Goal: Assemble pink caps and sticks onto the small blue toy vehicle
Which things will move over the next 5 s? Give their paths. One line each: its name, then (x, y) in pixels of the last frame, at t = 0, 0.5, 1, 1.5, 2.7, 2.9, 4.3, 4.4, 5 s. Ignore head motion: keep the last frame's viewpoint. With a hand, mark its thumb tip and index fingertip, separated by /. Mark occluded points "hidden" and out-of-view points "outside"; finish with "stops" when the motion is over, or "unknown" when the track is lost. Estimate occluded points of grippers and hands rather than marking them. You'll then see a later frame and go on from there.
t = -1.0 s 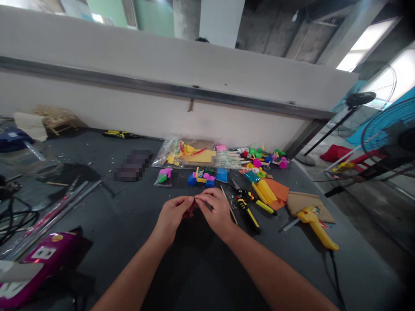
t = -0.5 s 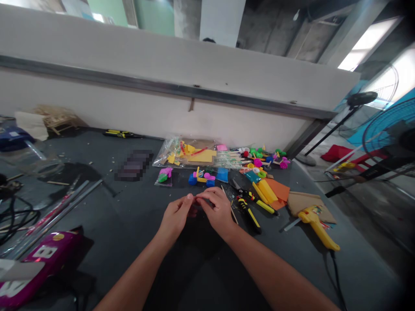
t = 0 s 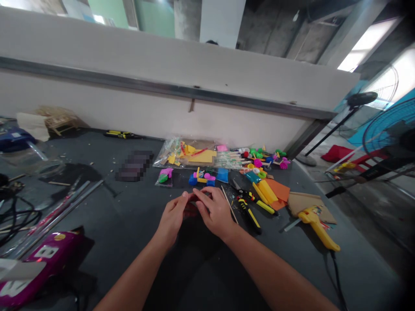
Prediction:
left hand: (190, 193)/(197, 196) (187, 191)/(194, 193) (185, 190)/(192, 192) (187, 191)/(193, 192) (196, 199)/(199, 202) (193, 197)/(194, 198) (197, 200)/(198, 200) stops
right hand: (199, 204)/(194, 190) (192, 210)/(190, 189) (190, 212)/(191, 188) (190, 211)/(191, 187) (200, 201)/(196, 198) (202, 199)/(198, 197) (200, 202)/(195, 197) (199, 202)/(195, 197) (201, 199)/(197, 197)

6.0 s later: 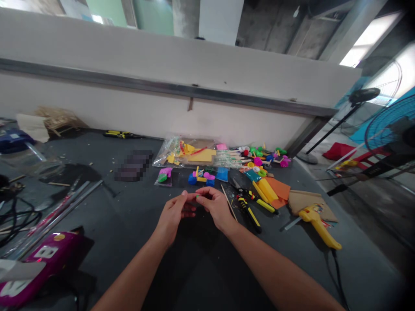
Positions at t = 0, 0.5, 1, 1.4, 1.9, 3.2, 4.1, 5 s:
left hand: (190, 192)/(197, 197) (191, 192)/(198, 198) (193, 193)/(199, 198) (191, 193)/(198, 196) (184, 191)/(194, 189) (181, 188)/(193, 184) (178, 187)/(194, 183) (178, 187)/(195, 184)
right hand: (196, 198)/(197, 193) (196, 198)/(196, 194) (197, 197)/(197, 194) (201, 195)/(196, 192) (194, 204)/(191, 188) (190, 206)/(191, 185) stops

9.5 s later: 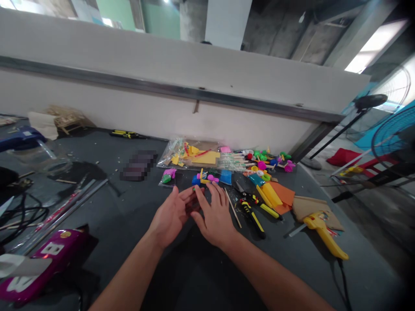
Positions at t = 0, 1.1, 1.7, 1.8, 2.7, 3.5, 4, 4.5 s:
left hand: (178, 186)/(199, 185) (193, 194)/(196, 194) (199, 199)/(203, 207) (199, 199)/(203, 207) (200, 200)/(201, 204) stops
right hand: (191, 215)/(194, 189) (194, 213)/(193, 192) (201, 204)/(199, 201) (202, 203)/(200, 202) (202, 203)/(200, 201) (203, 202)/(199, 200) stops

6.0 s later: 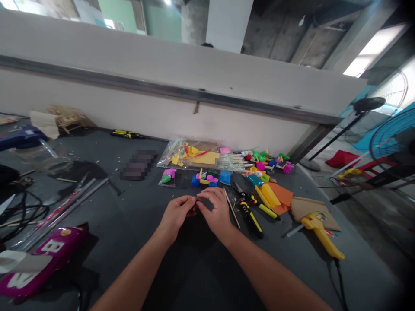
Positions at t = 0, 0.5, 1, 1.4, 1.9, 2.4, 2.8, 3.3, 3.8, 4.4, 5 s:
left hand: (199, 198)/(199, 202) (199, 199)/(197, 203) (199, 199)/(198, 203) (199, 199)/(199, 202) (198, 199)/(200, 203) (198, 199)/(200, 202) (198, 199)/(197, 203) (195, 196)/(195, 197) (190, 193)/(191, 193) stops

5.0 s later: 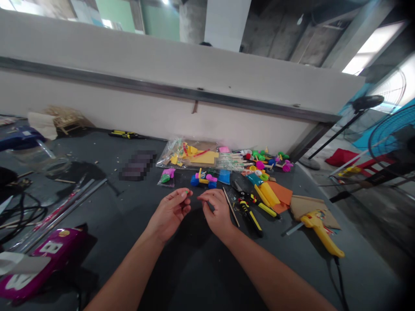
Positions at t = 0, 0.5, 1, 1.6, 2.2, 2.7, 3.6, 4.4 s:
small blue toy vehicle with pink caps: (204, 180) (204, 180) (204, 180) (204, 180) (204, 180) (204, 180) (195, 183) (199, 181)
left hand: (187, 193)/(187, 191) (184, 191)/(186, 190) (187, 195)/(184, 190) (184, 192)/(184, 190) (182, 191)/(182, 188) (169, 184)/(173, 187) (186, 194)/(185, 191) (193, 195)/(193, 196)
right hand: (206, 201)/(198, 200) (206, 201)/(198, 200) (206, 202)/(197, 201) (205, 202)/(197, 202) (215, 193)/(211, 184) (210, 189)/(210, 180) (204, 189)/(201, 177) (196, 196)/(193, 194)

